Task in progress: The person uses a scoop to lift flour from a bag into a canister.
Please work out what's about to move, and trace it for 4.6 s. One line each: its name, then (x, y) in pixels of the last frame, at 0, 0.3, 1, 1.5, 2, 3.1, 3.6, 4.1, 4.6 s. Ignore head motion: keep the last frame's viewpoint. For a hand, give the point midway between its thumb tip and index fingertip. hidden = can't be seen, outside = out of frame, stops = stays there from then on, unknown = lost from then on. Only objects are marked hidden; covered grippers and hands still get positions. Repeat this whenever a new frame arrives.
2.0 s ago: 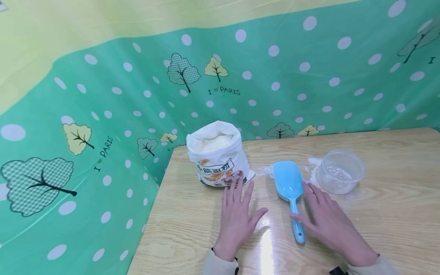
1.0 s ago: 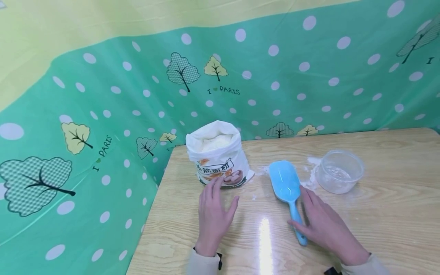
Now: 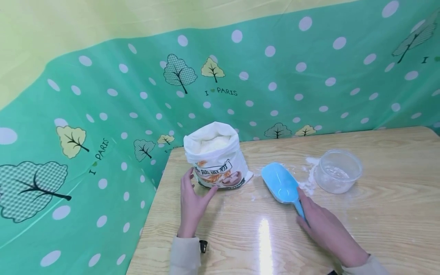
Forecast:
light blue plastic scoop: (286, 191) (285, 191) (281, 193) (280, 192) (283, 192) (283, 170) (283, 154) (273, 141) (262, 135)
right hand: (297, 203) (300, 202) (297, 207) (296, 205) (297, 202) (301, 184) (304, 168) (292, 151) (280, 143)

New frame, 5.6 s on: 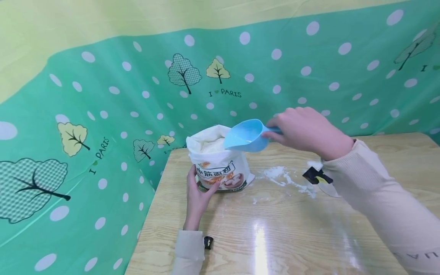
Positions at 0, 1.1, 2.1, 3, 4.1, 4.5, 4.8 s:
light blue plastic scoop: (254, 135) (246, 137) (242, 143) (228, 146) (219, 145) (220, 143) (222, 141)
right hand: (270, 139) (253, 134) (247, 141) (219, 139) (221, 150) (225, 150) (230, 147)

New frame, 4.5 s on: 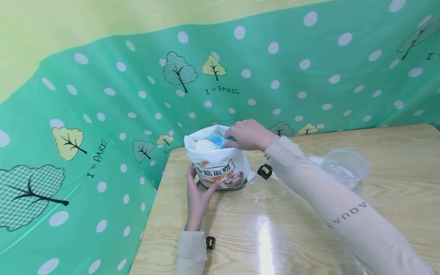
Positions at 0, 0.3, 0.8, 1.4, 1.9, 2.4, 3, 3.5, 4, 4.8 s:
light blue plastic scoop: (217, 142) (219, 139) (223, 137) (224, 136) (225, 135) (228, 132) (234, 129) (232, 129) (236, 127) (251, 126)
right hand: (223, 148) (227, 146) (229, 142) (232, 137) (235, 136) (239, 134) (247, 130) (244, 131) (248, 129) (263, 129)

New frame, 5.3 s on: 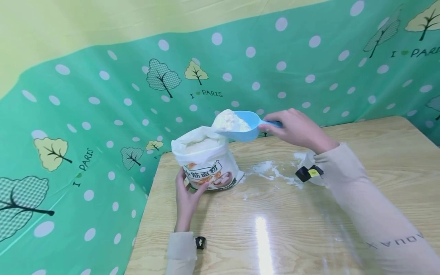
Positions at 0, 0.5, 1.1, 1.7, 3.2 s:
light blue plastic scoop: (245, 125) (263, 123) (280, 127) (298, 131) (342, 144)
right hand: (261, 131) (277, 126) (295, 131) (316, 134) (363, 148)

